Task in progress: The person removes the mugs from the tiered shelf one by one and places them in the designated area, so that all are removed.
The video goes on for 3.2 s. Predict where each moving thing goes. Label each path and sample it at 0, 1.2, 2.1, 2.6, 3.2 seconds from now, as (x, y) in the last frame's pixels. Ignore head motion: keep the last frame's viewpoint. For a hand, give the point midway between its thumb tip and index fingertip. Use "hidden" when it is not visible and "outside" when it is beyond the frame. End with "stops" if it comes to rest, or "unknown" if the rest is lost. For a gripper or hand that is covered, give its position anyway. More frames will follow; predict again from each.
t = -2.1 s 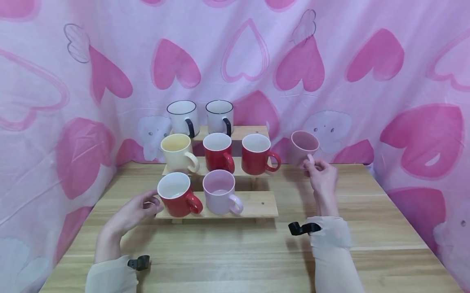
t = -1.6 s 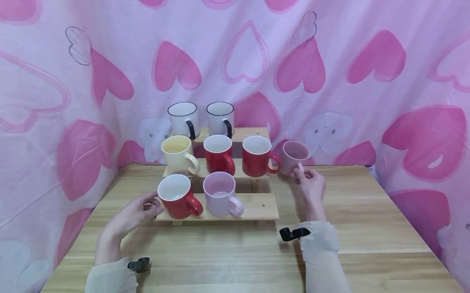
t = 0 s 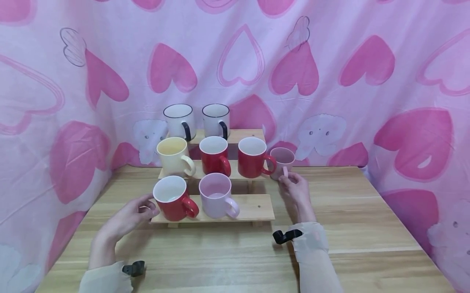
right hand: (283, 176) (304, 162) (249, 132) (225, 124) (221, 129)

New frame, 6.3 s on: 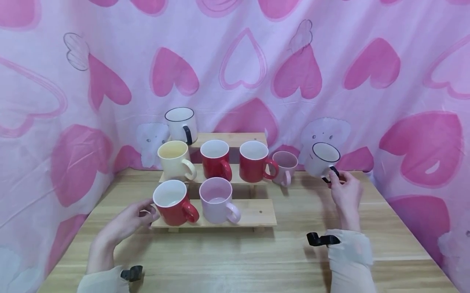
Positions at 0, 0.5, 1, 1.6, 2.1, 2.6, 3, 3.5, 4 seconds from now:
white mug with black rim and handle: (322, 160) (316, 166) (312, 169) (307, 170) stops
right hand: (334, 172) (325, 178) (320, 181) (315, 182) (314, 182) (313, 181) (316, 178) (327, 166) (297, 159)

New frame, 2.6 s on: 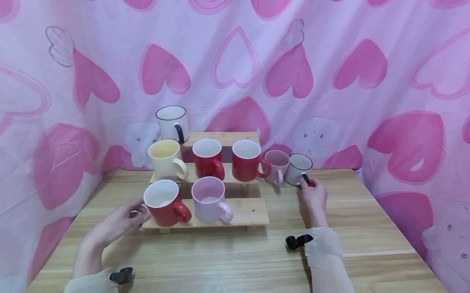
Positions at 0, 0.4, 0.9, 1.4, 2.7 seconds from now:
right hand: (305, 180) (308, 177) (319, 165) (290, 157) (181, 124)

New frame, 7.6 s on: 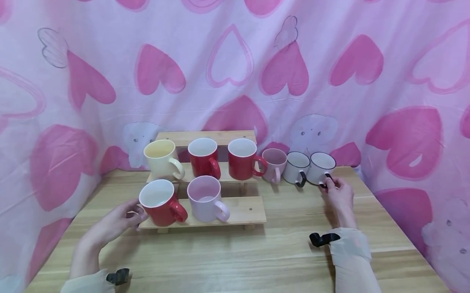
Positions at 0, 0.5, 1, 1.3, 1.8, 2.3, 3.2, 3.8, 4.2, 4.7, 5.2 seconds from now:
red mug with white inside: (242, 159) (242, 159) (242, 159) (242, 159) (242, 159) (242, 159) (242, 159) (242, 159) (244, 159) (261, 149) (291, 144)
right hand: (330, 180) (330, 179) (330, 179) (331, 180) (338, 177) (336, 159) (269, 160) (260, 164) (260, 164) (277, 157) (309, 154)

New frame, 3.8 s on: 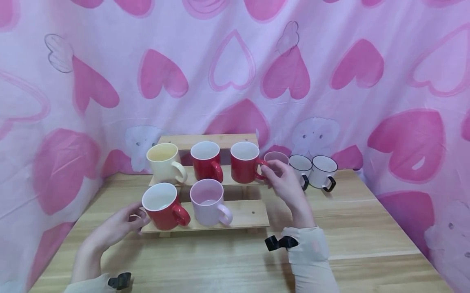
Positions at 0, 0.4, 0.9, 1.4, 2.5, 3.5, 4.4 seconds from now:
red mug with white inside: (245, 162) (246, 162) (263, 152) (293, 147) (357, 148) (357, 164) (347, 174)
right hand: (262, 167) (263, 166) (280, 159) (311, 156) (377, 159) (371, 174) (358, 182)

